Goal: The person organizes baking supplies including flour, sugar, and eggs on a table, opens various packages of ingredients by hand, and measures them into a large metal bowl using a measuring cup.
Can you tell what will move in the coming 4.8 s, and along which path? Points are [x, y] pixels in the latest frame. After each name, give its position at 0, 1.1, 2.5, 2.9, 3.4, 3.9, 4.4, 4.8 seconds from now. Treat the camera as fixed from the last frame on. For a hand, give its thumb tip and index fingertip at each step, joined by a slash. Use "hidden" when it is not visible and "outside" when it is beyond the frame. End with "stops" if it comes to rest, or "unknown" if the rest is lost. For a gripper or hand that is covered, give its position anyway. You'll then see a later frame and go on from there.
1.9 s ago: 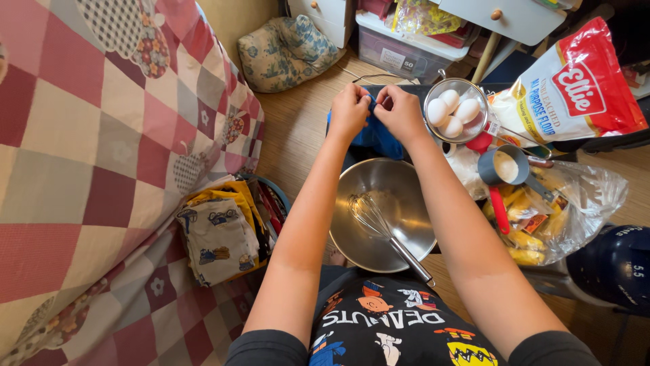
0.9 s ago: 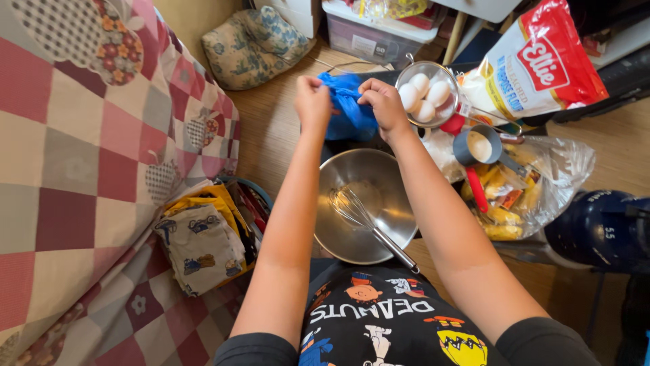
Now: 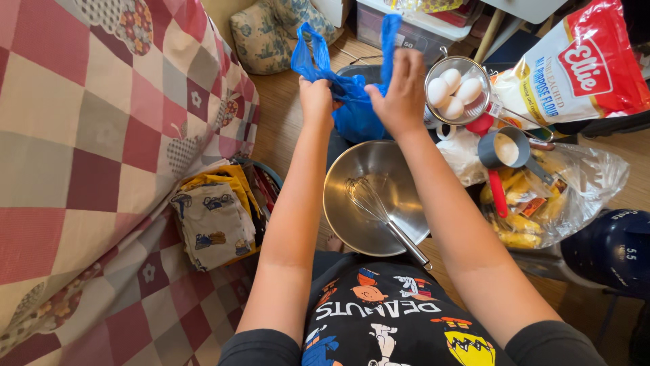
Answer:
blue plastic bag: [353, 107] [371, 98] [377, 108] [364, 107] [361, 105] [357, 104] [362, 104] [362, 104]
clear bag of brown sugar: hidden hidden hidden hidden hidden [385, 131] [381, 124] [387, 111]
left hand: [327, 81]/[319, 69] [357, 92]/[352, 81] [379, 107]/[380, 108] [380, 113]/[381, 109] [383, 108]/[389, 105] [379, 106]/[388, 104] [373, 102]/[383, 98] [387, 101]/[385, 94]
right hand: [369, 87]/[398, 51] [397, 58]/[392, 50] [386, 134]/[383, 118] [393, 141]/[391, 113] [397, 146]/[388, 131] [382, 142]/[382, 129] [393, 107]/[393, 106] [397, 91]/[396, 88]

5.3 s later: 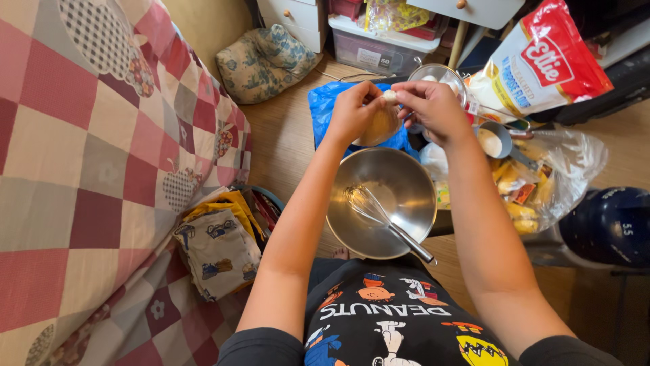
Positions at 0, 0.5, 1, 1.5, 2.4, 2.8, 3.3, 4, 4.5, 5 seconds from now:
clear bag of brown sugar: [380, 122] [397, 143] [441, 146] [483, 140] [457, 154] [444, 155] [448, 152] [459, 147] [453, 147] [452, 150]
left hand: [384, 99]/[379, 98] [407, 115]/[404, 113] [450, 114]/[444, 112] [493, 122]/[486, 118] [481, 137]/[462, 125] [460, 143]/[450, 129] [457, 120]/[451, 119] [470, 122]/[468, 112] [451, 113]/[443, 114] [463, 113]/[455, 111]
right hand: [400, 94]/[392, 90] [418, 128]/[415, 117] [470, 126]/[467, 121] [527, 108]/[521, 112] [469, 125]/[470, 127] [461, 128]/[462, 130] [458, 139]/[457, 134] [469, 120]/[466, 123] [462, 125]/[459, 129] [468, 124]/[460, 125]

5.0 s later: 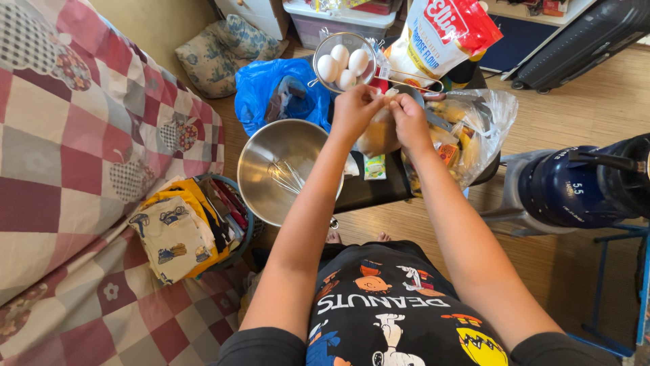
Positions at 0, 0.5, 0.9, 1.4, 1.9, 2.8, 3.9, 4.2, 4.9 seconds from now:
clear bag of brown sugar: [379, 130] [381, 135] [385, 142] [383, 132] [394, 133] [446, 145] [469, 120] [459, 111] [444, 92]
left hand: [381, 92]/[376, 91] [378, 89]/[376, 91] [379, 68]/[377, 70] [387, 96]/[378, 95] [412, 83]/[393, 85] [447, 136]/[428, 105] [441, 85]/[429, 84] [425, 102]/[435, 69] [402, 95]/[403, 84]
right hand: [392, 103]/[385, 104] [392, 102]/[385, 104] [395, 115]/[393, 120] [397, 110]/[394, 112] [396, 119]/[400, 113] [439, 84]/[427, 94] [461, 110]/[471, 89] [449, 107]/[457, 85] [450, 94]/[451, 72]

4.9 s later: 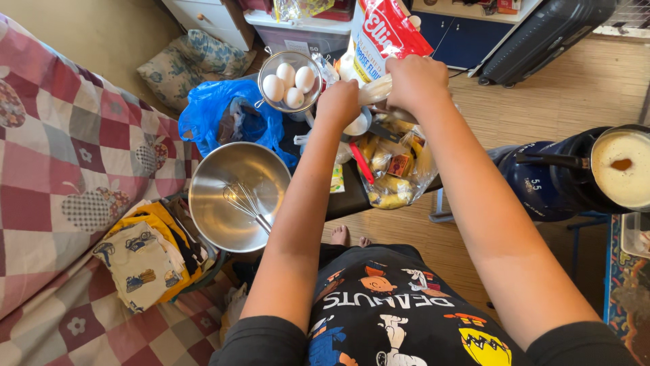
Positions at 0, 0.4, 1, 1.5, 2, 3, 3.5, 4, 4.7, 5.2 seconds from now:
clear bag of brown sugar: [391, 98] [384, 111] [393, 93] [396, 79] [398, 73] [400, 86] [397, 75] [390, 78] [385, 85] [386, 86]
left hand: [354, 103]/[353, 92] [375, 129]/[372, 85] [372, 107]/[368, 87] [379, 107]/[376, 82] [356, 105]/[356, 88] [350, 113]/[352, 109] [343, 116]/[344, 114] [354, 110]/[350, 97] [369, 83]/[365, 80] [335, 104]/[334, 94]
right hand: [393, 102]/[393, 79] [379, 109]/[383, 82] [410, 111]/[395, 102] [416, 87]/[400, 79] [401, 76]/[402, 64] [417, 77]/[410, 63] [415, 64]/[407, 50] [399, 71]/[394, 58] [378, 105]/[377, 81] [377, 103]/[374, 82]

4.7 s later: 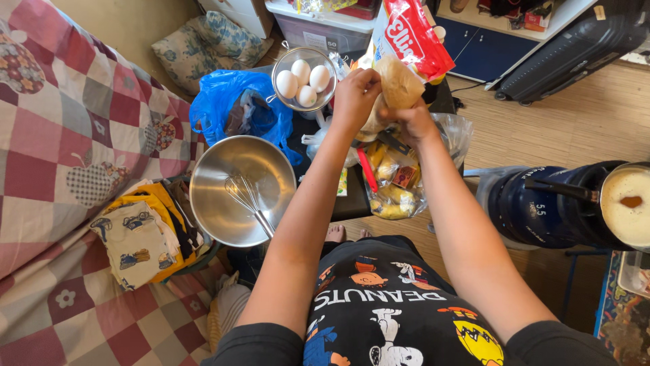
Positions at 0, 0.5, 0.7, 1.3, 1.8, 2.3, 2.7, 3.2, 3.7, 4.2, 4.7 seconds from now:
left hand: [380, 86]/[377, 82] [345, 102]/[345, 92] [347, 119]/[345, 112] [347, 118]/[344, 113] [349, 110]/[352, 105] [362, 109]/[363, 100] [372, 102]/[372, 96] [362, 124]/[358, 116] [356, 124]/[351, 114] [362, 114]/[355, 116] [380, 106]/[372, 107]
right hand: [386, 108]/[388, 84] [386, 107]/[386, 86] [389, 99]/[385, 84] [396, 89]/[398, 77] [398, 86]/[397, 77] [396, 91]/[398, 80] [390, 106]/[404, 79] [399, 95]/[414, 75] [394, 94]/[406, 76] [401, 91]/[411, 71] [392, 108]/[411, 73]

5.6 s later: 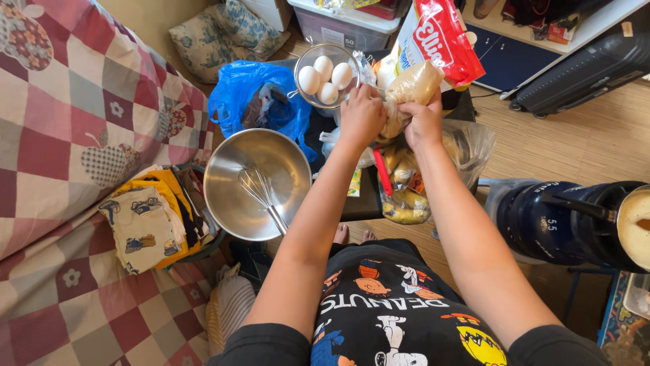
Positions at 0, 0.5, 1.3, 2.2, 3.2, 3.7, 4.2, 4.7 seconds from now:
clear bag of brown sugar: [410, 94] [404, 93] [410, 92] [411, 96] [417, 98] [420, 101] stops
left hand: [382, 112]/[379, 110] [383, 107]/[380, 104] [384, 111]/[383, 112] [374, 110]/[372, 104] [372, 115]/[375, 109] [380, 117]/[382, 107] [384, 111]/[378, 101] [367, 84]/[385, 95]
right hand: [403, 105]/[423, 74] [391, 113]/[411, 84] [400, 107]/[419, 82] [407, 111]/[427, 78] [417, 114]/[434, 90] [419, 117]/[435, 94] [423, 115]/[440, 93] [427, 115]/[430, 95]

